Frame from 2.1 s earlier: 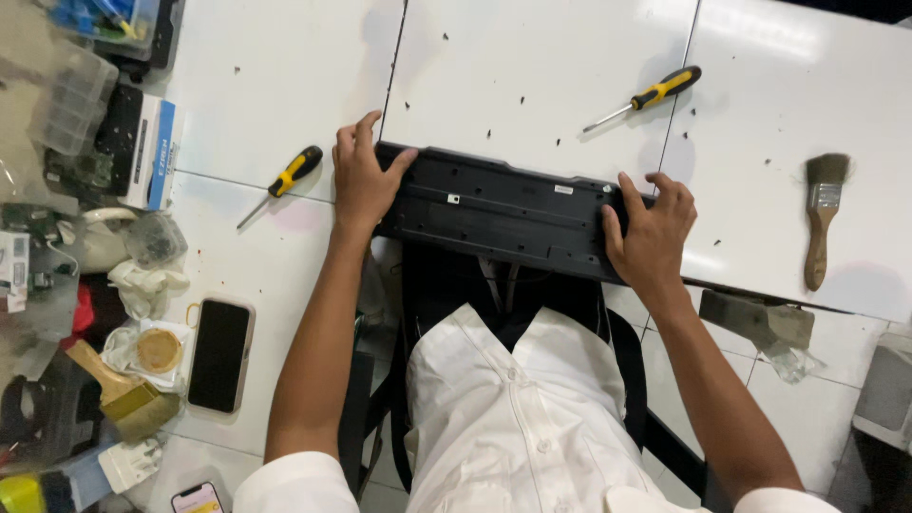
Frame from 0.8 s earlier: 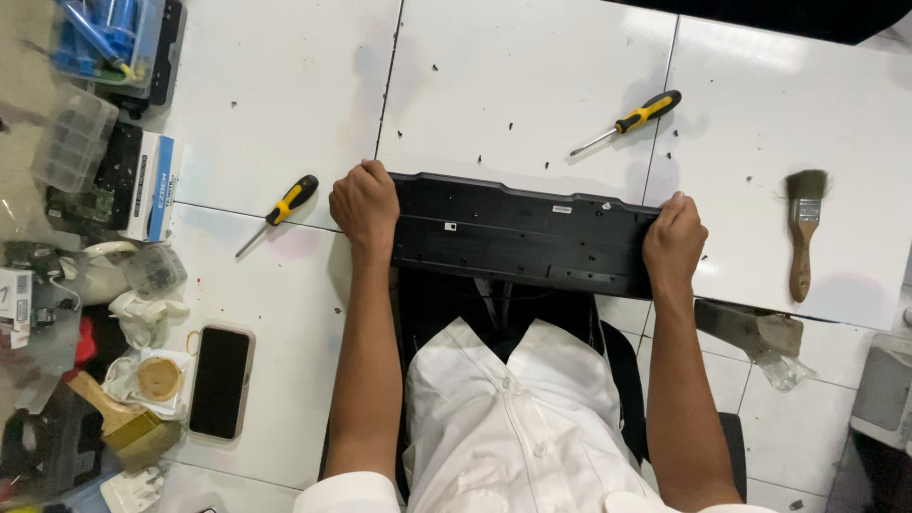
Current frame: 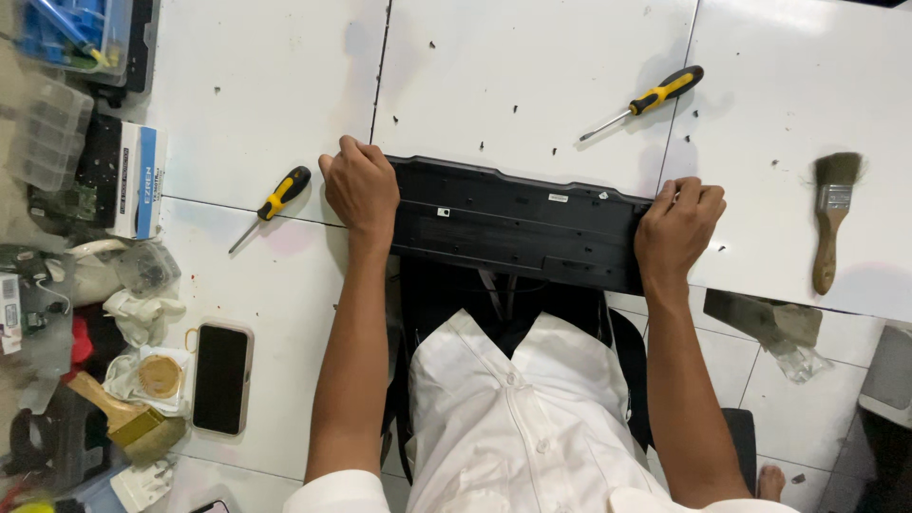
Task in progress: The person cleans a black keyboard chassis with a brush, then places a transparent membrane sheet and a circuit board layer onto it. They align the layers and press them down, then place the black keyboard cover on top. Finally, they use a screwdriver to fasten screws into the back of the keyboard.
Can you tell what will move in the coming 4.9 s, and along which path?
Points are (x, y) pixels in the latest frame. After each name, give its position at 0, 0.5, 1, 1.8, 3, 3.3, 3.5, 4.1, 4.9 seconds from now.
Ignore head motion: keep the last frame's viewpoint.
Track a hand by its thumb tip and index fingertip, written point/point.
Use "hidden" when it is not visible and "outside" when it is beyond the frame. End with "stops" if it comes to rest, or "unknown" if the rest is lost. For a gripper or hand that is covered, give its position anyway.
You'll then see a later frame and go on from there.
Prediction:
left hand: (360, 146)/(369, 161) (371, 145)/(375, 136) (535, 215)/(537, 170) (446, 187)/(444, 149) (413, 182)/(406, 135) (437, 203)/(438, 161) (442, 209)/(449, 167) (536, 260)/(546, 216) (576, 266)/(596, 221)
right hand: (672, 185)/(672, 195) (666, 184)/(666, 191) (668, 182)/(669, 188) (531, 227)/(554, 177) (532, 228)/(554, 178) (541, 233)/(553, 199) (539, 255)/(554, 206) (595, 235)/(615, 188) (598, 239)/(620, 190)

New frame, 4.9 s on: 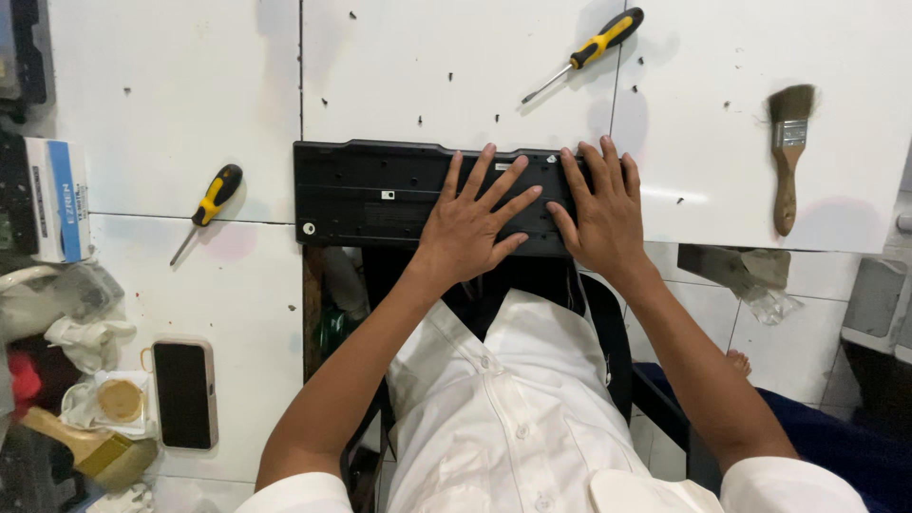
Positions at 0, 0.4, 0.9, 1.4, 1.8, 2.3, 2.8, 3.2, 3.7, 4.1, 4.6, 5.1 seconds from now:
yellow and black screwdriver: (208, 209) (208, 209) (202, 211) (389, 137) (574, 160) (594, 158) (604, 165) (509, 160) (423, 193) stops
small black screw: (352, 16) (352, 16) (352, 16) (352, 16) (352, 16) (346, 9) (340, 3) (272, 103) (327, 158) (344, 168) (347, 169) (350, 175)
left hand: (527, 236)/(541, 186) (524, 227)/(534, 181) (205, 242)/(182, 212) (351, 162)/(355, 155) (346, 36)/(324, 20) (334, 21)/(336, 14) (328, 19)/(335, 2) (274, 110)/(232, 67) (322, 169)/(310, 137) (336, 172)/(330, 139) (343, 174)/(330, 140) (347, 176)/(339, 142)
right hand: (547, 204)/(563, 150) (557, 200)/(572, 155) (529, 182)/(533, 152) (447, 164)/(440, 116) (596, 148)/(582, 151) (617, 149)/(606, 150) (626, 159)/(617, 156) (525, 161)/(520, 149) (446, 212)/(440, 184) (440, 220)/(435, 192) (443, 219)/(438, 191) (446, 214)/(439, 187)

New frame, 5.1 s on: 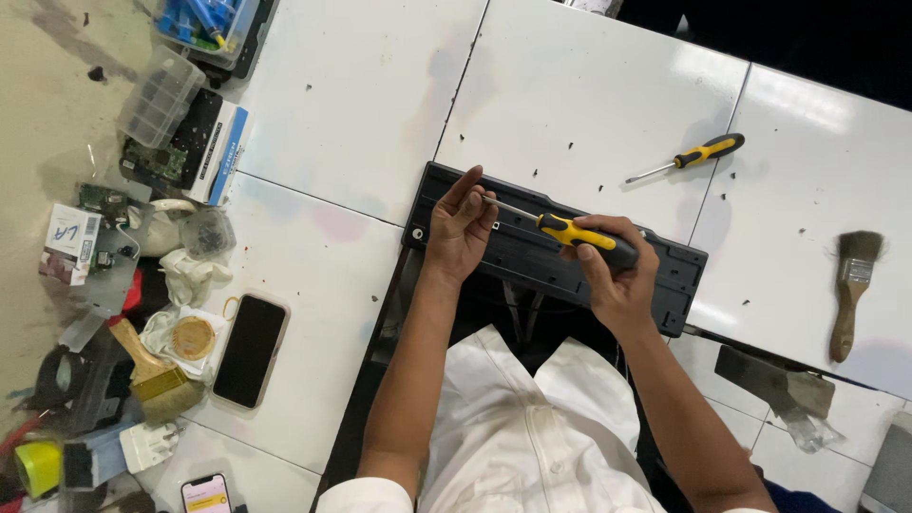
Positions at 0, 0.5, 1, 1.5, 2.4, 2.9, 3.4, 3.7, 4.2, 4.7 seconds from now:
yellow and black screwdriver: (559, 229) (557, 189) (490, 162) (511, 163) (578, 209) (594, 218) (602, 239) (593, 243) (587, 243) (581, 214)
small black screw: (479, 197) (470, 155) (432, 168) hidden hidden (508, 183) (511, 204) (503, 211) (505, 215) (504, 188)
left hand: (477, 197)/(476, 169) (489, 192)/(472, 165) (447, 186)/(436, 162) (445, 187)/(435, 164) (465, 190)/(465, 192) (500, 186)/(496, 172) (486, 200)/(482, 193) (495, 209)/(493, 201) (495, 216)/(492, 205) (515, 205)/(506, 187)
right hand: (584, 243)/(580, 221) (586, 196)/(574, 181) (496, 154)/(496, 149) (517, 158)/(519, 155) (592, 205)/(586, 200) (610, 217)/(603, 209) (641, 254)/(627, 233) (631, 258)/(621, 238) (617, 255)/(609, 236) (615, 220)/(599, 206)

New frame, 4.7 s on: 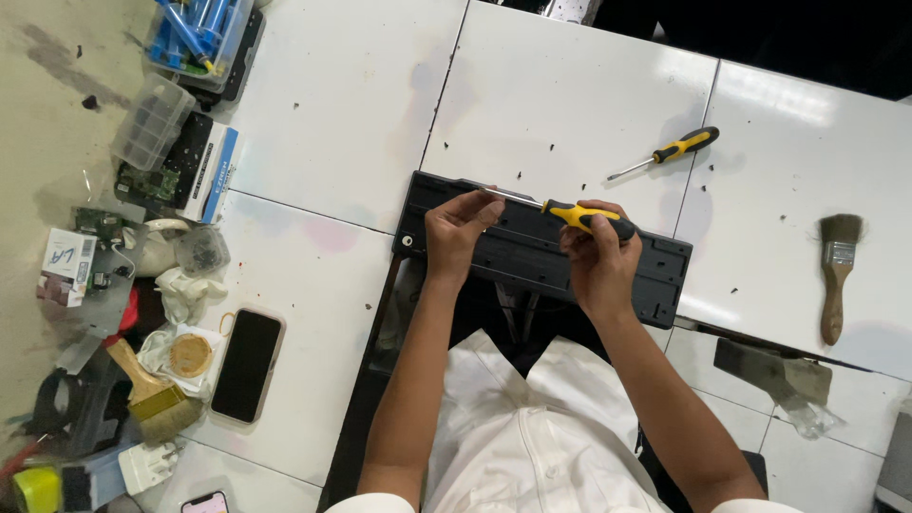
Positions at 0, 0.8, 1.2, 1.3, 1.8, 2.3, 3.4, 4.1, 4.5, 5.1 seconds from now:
yellow and black screwdriver: (563, 212) (451, 163) (441, 163) (444, 165) (497, 181) (519, 192) (530, 198) (511, 207) (506, 197) (458, 169)
small black screw: (484, 190) (416, 176) (409, 175) (411, 177) hidden hidden (462, 189) (460, 196) (452, 191) (421, 177)
left hand: (499, 207)/(490, 190) (465, 221)/(451, 200) (462, 221)/(450, 201) (460, 222)/(451, 201) (414, 202)/(411, 194) (415, 198)/(411, 198) (459, 194)/(458, 159) (455, 196)/(469, 172) (453, 195)/(464, 163) (452, 223)/(448, 204)
right hand: (596, 216)/(580, 203) (454, 151)/(457, 148) (443, 153)/(447, 148) (447, 154)/(451, 150) (513, 171)/(507, 169) (532, 188)/(527, 184) (547, 200)/(543, 188) (517, 214)/(517, 202) (512, 199)/(509, 188) (460, 160)/(462, 155)

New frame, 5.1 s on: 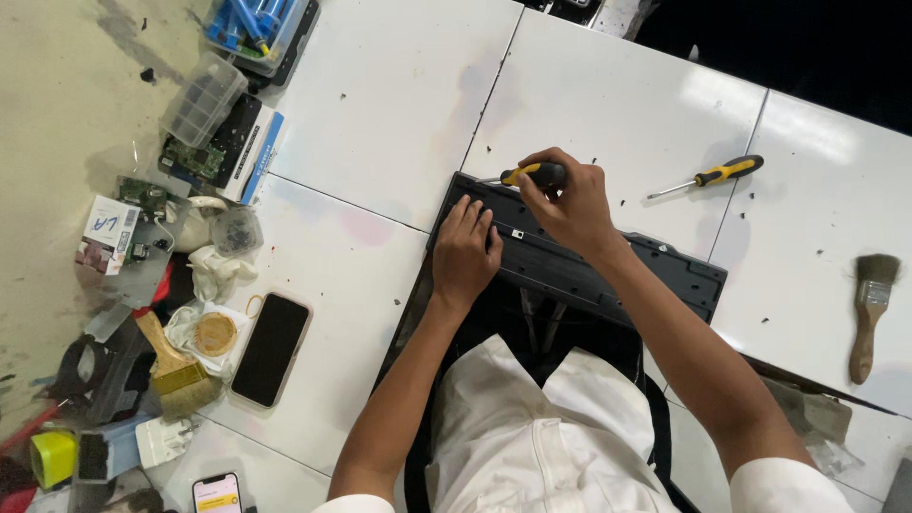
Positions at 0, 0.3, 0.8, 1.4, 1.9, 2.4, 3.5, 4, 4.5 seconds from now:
yellow and black screwdriver: (514, 177) (499, 170) (492, 172) (489, 170) (483, 170) (484, 171) (461, 165) (467, 162) hidden
small black screw: (477, 181) (466, 179) (464, 181) (462, 179) (457, 181) (457, 182) hidden hidden hidden
right hand: (519, 168)/(520, 164) (500, 163)/(504, 159) (488, 167)/(494, 163) (484, 165)/(492, 160) (481, 167)/(487, 161) (484, 166)/(488, 161) (457, 164)/(454, 151) (448, 151)/(468, 139) (452, 151)/(462, 150)

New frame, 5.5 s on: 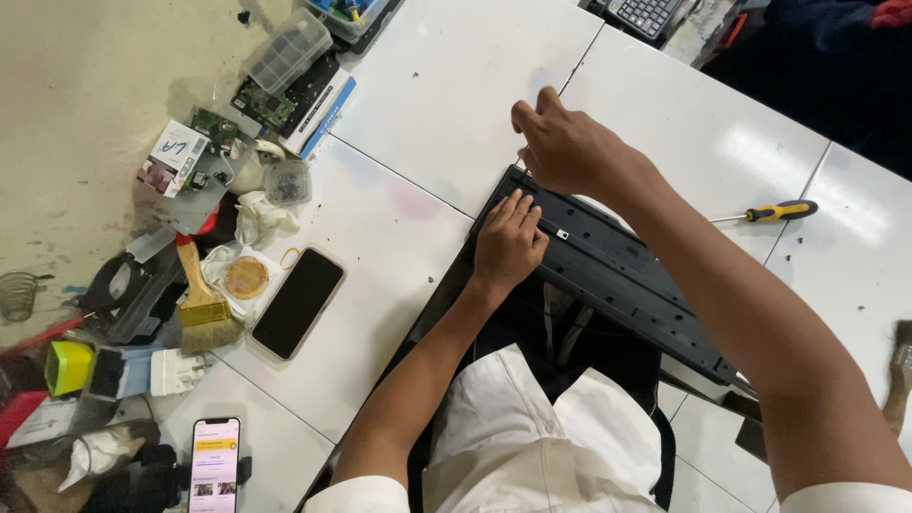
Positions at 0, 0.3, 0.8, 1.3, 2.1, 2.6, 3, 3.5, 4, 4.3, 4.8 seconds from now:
yellow and black screwdriver: hidden hidden hidden hidden hidden hidden hidden (580, 175) (711, 267) (729, 288) (744, 303)
small black screw: (549, 148) (549, 148) (549, 148) (549, 148) (549, 148) (549, 148) (549, 148) (549, 148) (549, 148) (548, 150) (581, 145)
left hand: (533, 227)/(539, 207) (534, 228)/(538, 207) (535, 229)/(538, 208) (534, 228)/(537, 207) (535, 231)/(540, 208) (533, 231)/(538, 207) (534, 230)/(539, 208) (537, 220)/(541, 205) (538, 152)/(535, 137) (533, 147)/(544, 147) (572, 148)/(566, 146)
right hand: (531, 154)/(518, 132) (534, 158)/(526, 136) (530, 154)/(522, 119) (519, 149)/(519, 109) (529, 143)/(545, 147) (519, 133)/(526, 132) (530, 172)/(533, 163) (583, 190)/(582, 169) (709, 282)/(722, 264) (723, 307)/(740, 288) (737, 319)/(755, 301)

